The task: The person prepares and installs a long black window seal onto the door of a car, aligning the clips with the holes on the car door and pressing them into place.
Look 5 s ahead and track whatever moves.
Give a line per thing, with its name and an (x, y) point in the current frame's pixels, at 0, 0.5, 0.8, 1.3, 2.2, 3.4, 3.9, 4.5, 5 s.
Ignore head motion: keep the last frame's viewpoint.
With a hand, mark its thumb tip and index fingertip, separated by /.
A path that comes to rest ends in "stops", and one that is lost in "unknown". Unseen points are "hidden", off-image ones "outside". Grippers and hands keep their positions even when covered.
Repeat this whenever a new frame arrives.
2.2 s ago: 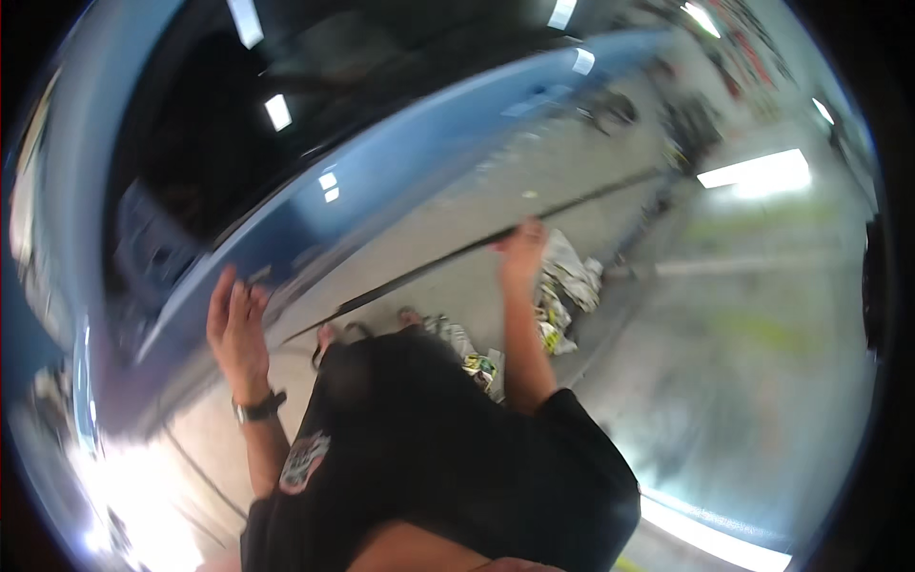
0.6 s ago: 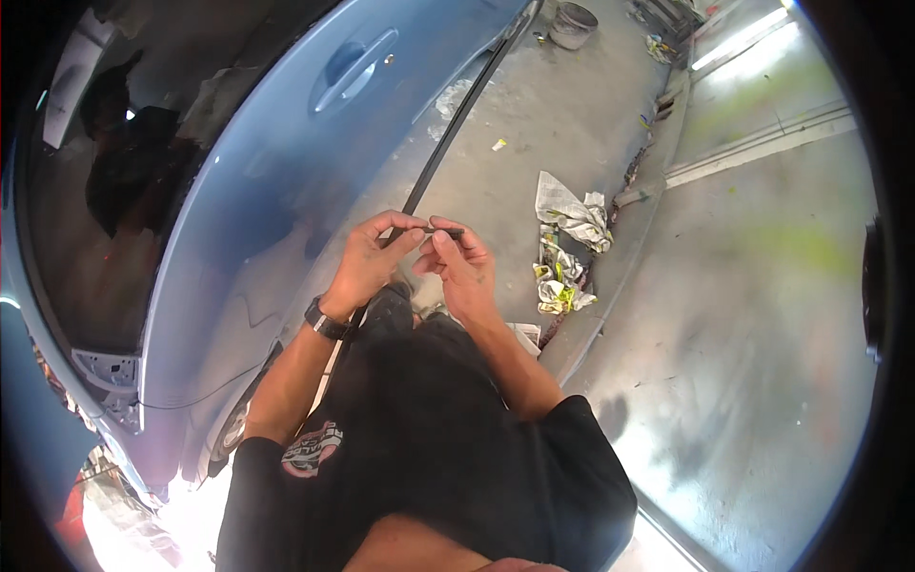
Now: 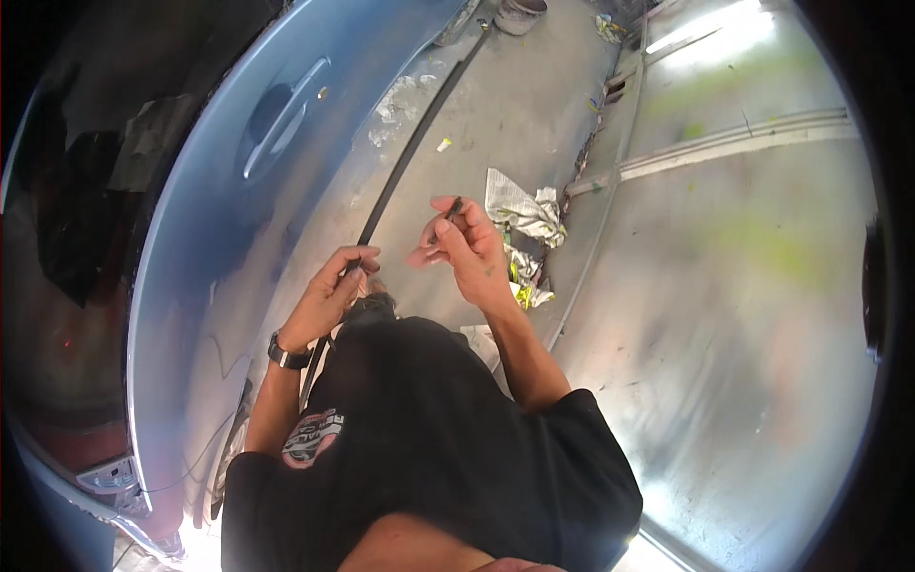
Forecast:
long black window seal: (366, 240) (358, 215) (347, 206) (365, 180) (367, 181) (343, 444) (295, 528) outside outside
small black plastic clip: (453, 210) (436, 104) (400, 39) outside outside (325, 371) (282, 497) outside outside
left hand: (359, 274)/(375, 253) (355, 252)/(354, 226) (344, 236)/(339, 225) (368, 218)/(358, 205) (374, 208)/(366, 199) (352, 405)/(344, 383) (269, 559)/(241, 566) outside outside
right hand: (445, 223)/(433, 210) (435, 112)/(421, 115) (422, 35)/(406, 45) outside outside (318, 359)/(318, 350) (276, 490)/(274, 483) outside outside

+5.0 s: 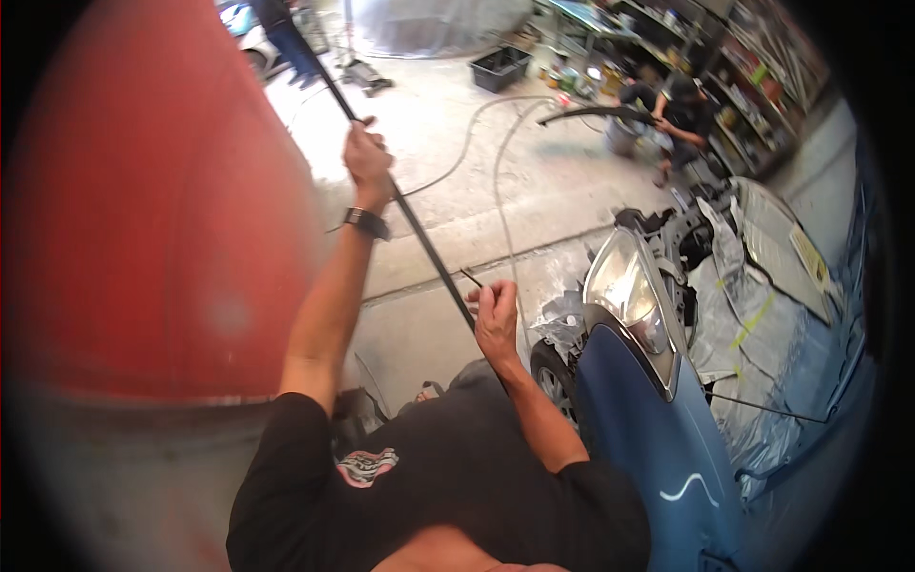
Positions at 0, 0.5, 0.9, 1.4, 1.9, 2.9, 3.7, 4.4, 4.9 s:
long black window seal: (397, 197) (382, 65) (416, 81) (433, 41) (440, 29) (434, 56) (434, 65) (446, 51) (479, 19)
small black plastic clip: (472, 279) (481, 100) (487, 73) (490, 58) (491, 50) (507, 86) hidden hidden hidden
small black plastic clip: hidden hidden hidden hidden hidden (498, 85) (497, 85) (506, 58) (523, 4)
left hand: (354, 122)/(376, 121) (378, 67)/(387, 77) (412, 82)/(418, 91) (428, 41)/(434, 46) (438, 28)/(442, 32) (442, 44)/(444, 49) (442, 50)/(444, 53) (447, 40)/(449, 44) (470, 14)/(471, 19)
right hand: (487, 289)/(488, 289) (497, 105)/(497, 106) (510, 159)/(513, 161) (530, 161)/(530, 159) (494, 47)/(494, 50) (508, 83)/(508, 85) (499, 92)/(502, 93) (509, 65)/(509, 66) (523, 11)/(523, 11)

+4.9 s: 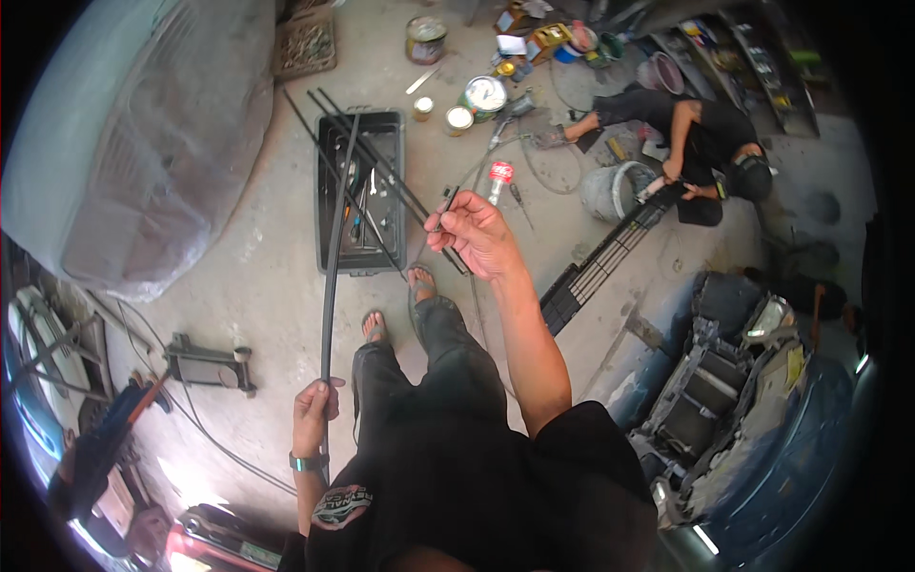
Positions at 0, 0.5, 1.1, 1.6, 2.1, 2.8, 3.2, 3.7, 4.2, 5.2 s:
long black window seal: (327, 329) (441, 376) (547, 477) (560, 500) (533, 525) (532, 562) (550, 562) (601, 571) (621, 564) (669, 546)
small black plastic clip: (448, 203) (625, 470) (625, 568) outside outside outside outside outside (621, 569) hidden
left hand: (325, 384)/(343, 386) (399, 407)/(408, 412) (513, 492)/(506, 490) (534, 508)/(523, 510) (521, 528)/(503, 528) (530, 563)/(517, 561) (550, 561)/(540, 561) outside/(593, 570) (624, 565)/(614, 564) (697, 543)/(692, 543)
right hand: (452, 217)/(449, 211) (605, 448)/(607, 438) (622, 548)/(626, 542) (608, 558)/(611, 553) (571, 571)/(573, 567) outside outside outside (616, 567)/(615, 562) (676, 550)/(676, 547)

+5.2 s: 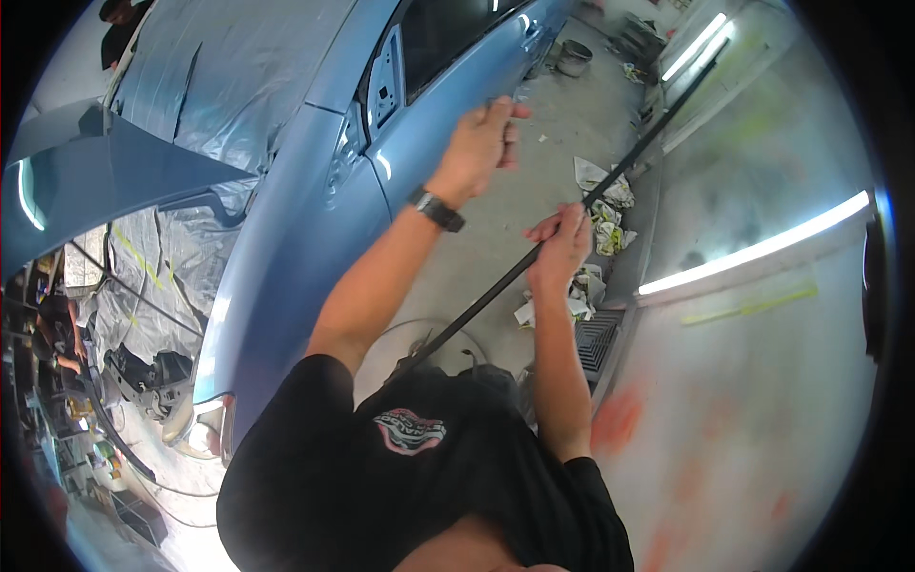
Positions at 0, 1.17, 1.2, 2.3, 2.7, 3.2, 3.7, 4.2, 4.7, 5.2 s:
long black window seal: (529, 260) (617, 174) (620, 175) (602, 161) stops
small black plastic clip: hidden (393, 132) (394, 134) (386, 140) (390, 135) (393, 137) (369, 155) stops
left hand: (506, 101)/(528, 123) (393, 142)/(386, 138) (393, 144)/(385, 140) (387, 145)/(376, 142) (393, 140)/(383, 140) (386, 143)/(389, 143) (367, 155)/(367, 158) (362, 150)/(358, 160) stops
right hand: (578, 206)/(559, 209) (635, 129)/(630, 138) (637, 133)/(634, 143) (614, 122)/(613, 135) (621, 131)/(616, 143) (618, 130)/(614, 140) stops

